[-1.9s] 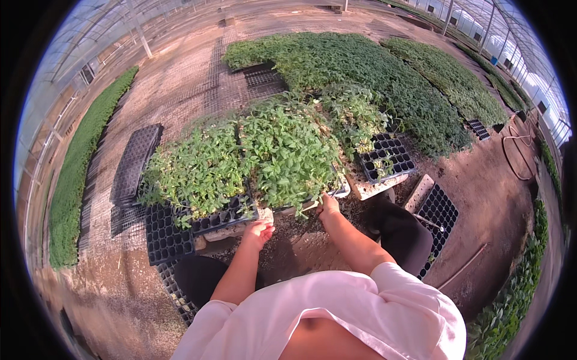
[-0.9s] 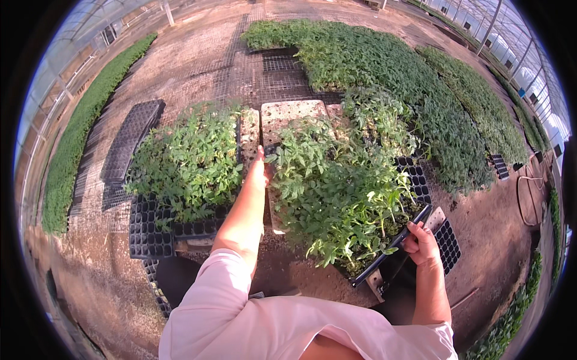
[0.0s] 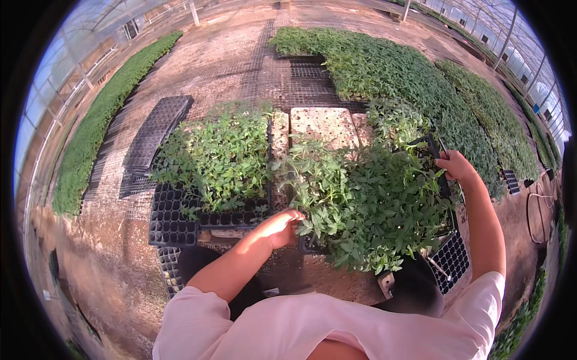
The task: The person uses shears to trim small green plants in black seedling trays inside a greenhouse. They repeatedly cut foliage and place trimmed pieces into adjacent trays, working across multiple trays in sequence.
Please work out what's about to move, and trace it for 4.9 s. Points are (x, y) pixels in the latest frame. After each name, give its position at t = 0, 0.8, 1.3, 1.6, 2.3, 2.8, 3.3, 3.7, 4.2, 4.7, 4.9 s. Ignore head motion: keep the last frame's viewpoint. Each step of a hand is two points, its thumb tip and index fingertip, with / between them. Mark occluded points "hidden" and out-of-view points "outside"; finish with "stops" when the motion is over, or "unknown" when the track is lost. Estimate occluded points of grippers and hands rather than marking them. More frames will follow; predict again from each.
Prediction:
black tray full of leafy seedlings: (370, 202) (319, 172) (313, 173) (324, 171) stops
thin dark forked stick: hidden hidden hidden (361, 103) (390, 208) (390, 167) (486, 177) (430, 194) (427, 205) stops
metal tweezer-like shears: (439, 268) (439, 268) (439, 268) (439, 268) (439, 268) (439, 268) (439, 268) (439, 268) (433, 270) (471, 264) (492, 222)
left hand: (294, 214)/(299, 216) (319, 261)/(321, 261) (316, 263)/(319, 263) (327, 260)/(329, 260) (306, 308)/(306, 309) (316, 317)/(317, 319) (325, 293)/(328, 294) (298, 265)/(299, 258) (286, 214)/(287, 213) (287, 160)/(272, 148) (317, 170)/(305, 159)
right hand: (434, 159)/(437, 162) (311, 107)/(312, 102) (312, 100)/(310, 98) (359, 102)/(360, 95) (412, 218)/(401, 210) (416, 174)/(407, 181) (479, 173)/(476, 168) (422, 212)/(422, 207) (437, 272)/(437, 267) (470, 263)/(471, 260) (488, 212)/(489, 206)

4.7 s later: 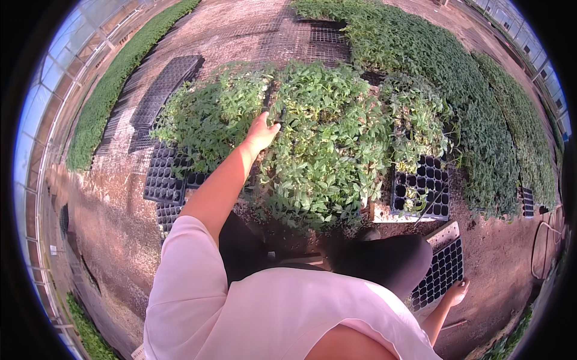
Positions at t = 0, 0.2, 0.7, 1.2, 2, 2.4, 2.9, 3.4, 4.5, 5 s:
metal tweezer-like shears: (463, 283) (494, 251) (283, 95) (286, 83) (320, 93) (288, 97) (298, 98) (261, 109) (317, 145) (302, 125)
left hand: (281, 126)/(268, 113) (311, 141)/(301, 127) (323, 153)/(317, 133) (289, 126)/(284, 121) (296, 142)/(296, 140) (302, 142)/(300, 145) (304, 145)/(303, 149) (302, 148)/(301, 148) (288, 162)/(289, 155) (287, 171)/(288, 164)
right hand: (462, 281)/(465, 277) (494, 236)/(498, 229) (294, 104)/(300, 104) (300, 91)/(309, 94) (329, 94)/(329, 98) (308, 96)/(310, 100) (311, 102)/(313, 107) (290, 111)/(294, 112) (330, 142)/(331, 142) (308, 130)/(317, 135)

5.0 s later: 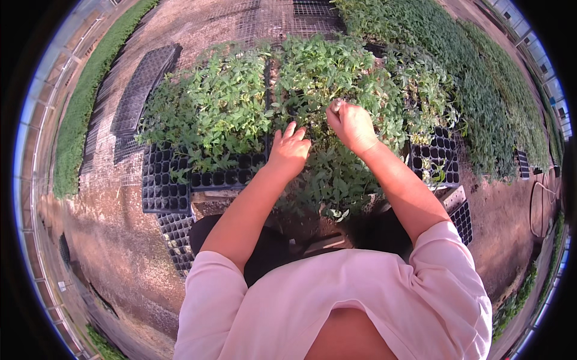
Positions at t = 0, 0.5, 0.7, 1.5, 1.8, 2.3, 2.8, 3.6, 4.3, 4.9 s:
metal tweezer-like shears: (337, 107) (361, 110) (366, 112) (497, 224) (450, 270) (420, 306) (438, 286) (406, 148) (389, 142) (430, 133)
small yellowish seedling plug: hidden hidden (330, 128) (474, 193) (437, 247) (416, 278) (425, 273) hidden hidden hidden
left hand: (305, 155)/(304, 147) (305, 154)/(303, 146) (304, 153)/(302, 146) (282, 144)/(288, 127) (267, 135)/(271, 119) (255, 137)/(258, 122) (266, 142)/(267, 126) (311, 167)/(313, 154) (347, 172)/(354, 162) (343, 141)/(353, 131)
right hand: (329, 109)/(338, 114) (351, 107)/(349, 113) (358, 108)/(354, 112) (502, 225)/(497, 219) (454, 272)/(452, 268) (425, 308)/(423, 306) (443, 281)/(439, 285) (395, 147)/(395, 143) (380, 143)/(381, 139) (429, 127)/(425, 127)

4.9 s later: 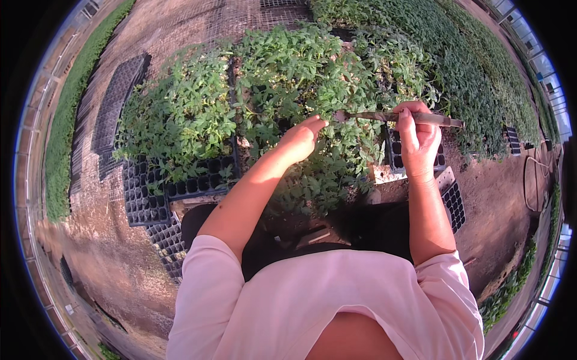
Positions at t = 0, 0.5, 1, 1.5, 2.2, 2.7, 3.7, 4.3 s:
metal tweezer-like shears: (401, 118) (353, 114) (364, 118) (370, 119) (329, 120) (149, 145) (122, 133) (356, 90)
small yellow-green seedling plug: hidden (325, 135) (329, 136) (328, 129) (207, 160) (136, 187) hidden hidden
left hand: (313, 134)/(322, 122) (314, 123)/(315, 104) (313, 123)/(314, 99) (319, 115)/(319, 97) (242, 59)/(242, 31) (113, 139)/(90, 113) (78, 150)/(73, 130) (135, 122)/(145, 103)
right hand: (399, 112)/(395, 112) (341, 117)/(346, 120) (359, 114)/(353, 119) (368, 115)/(362, 116) (322, 113)/(312, 116) (146, 137)/(147, 144) (119, 143)/(129, 138) (360, 79)/(351, 84)

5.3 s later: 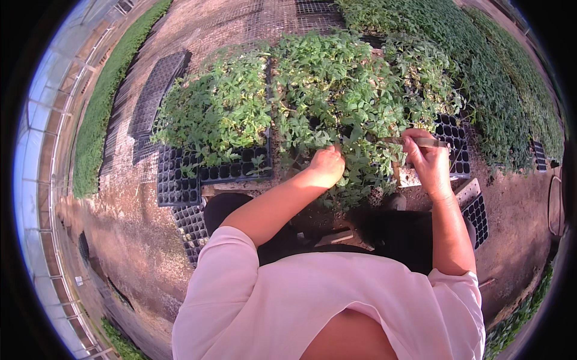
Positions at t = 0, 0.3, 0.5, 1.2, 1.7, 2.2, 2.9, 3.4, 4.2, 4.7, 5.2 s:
metal tweezer-like shears: (417, 141) (420, 144) (420, 142) (402, 119) (356, 138) (384, 131) (358, 119) (341, 127) (304, 138) (254, 132) (265, 135)
small seedling with brown root plug: hidden hidden hidden hidden hidden (347, 145) (305, 133) (289, 148) (258, 163) (238, 157) hidden
left hand: (334, 167)/(332, 165) (336, 162)/(335, 161) (332, 159)/(335, 160) (271, 142)/(285, 119) (239, 165)/(242, 153) (244, 165)/(250, 147) (231, 171)/(239, 160) (230, 152)/(237, 142) (235, 144)/(243, 141) (234, 156)/(245, 143) (235, 157)/(247, 145)
right hand: (407, 140)/(406, 138) (409, 140)/(407, 136) (411, 139)/(411, 137) (397, 117)/(394, 113) (348, 140)/(352, 138) (385, 124)/(380, 128) (375, 108)/(365, 109) (353, 116)/(346, 119) (308, 129)/(303, 133) (244, 136)/(251, 138) (261, 131)/(263, 132)

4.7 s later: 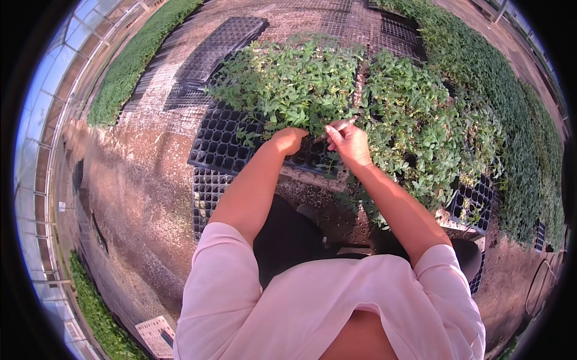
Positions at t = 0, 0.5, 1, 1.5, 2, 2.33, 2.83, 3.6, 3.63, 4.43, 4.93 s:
metal tweezer-like shears: (337, 129) (342, 135) (411, 145) (517, 217) (463, 180) (434, 153) (436, 157) (437, 165) (437, 165) (364, 137) (351, 125)
small yellow-green seedling plug: hidden hidden hidden hidden hidden hidden (399, 160) (398, 159) (398, 158) (313, 148) (307, 145)
left hand: (294, 142)/(308, 134) (293, 143)/(307, 136) (282, 140)/(295, 136) (340, 157)/(344, 147) (381, 180)/(392, 171) (381, 193)/(392, 188) (381, 199)/(390, 195) (376, 202)/(388, 198) (376, 202)/(388, 198) (296, 182)/(298, 168) (301, 167)/(302, 150)
right hand: (327, 128)/(330, 132) (340, 130)/(339, 131) (407, 141)/(404, 145) (523, 210)/(520, 211) (465, 177)/(461, 176) (426, 153)/(429, 155) (434, 152)/(430, 153) (443, 160)/(438, 161) (444, 161)/(439, 162) (367, 129)/(361, 136) (345, 118)/(346, 127)

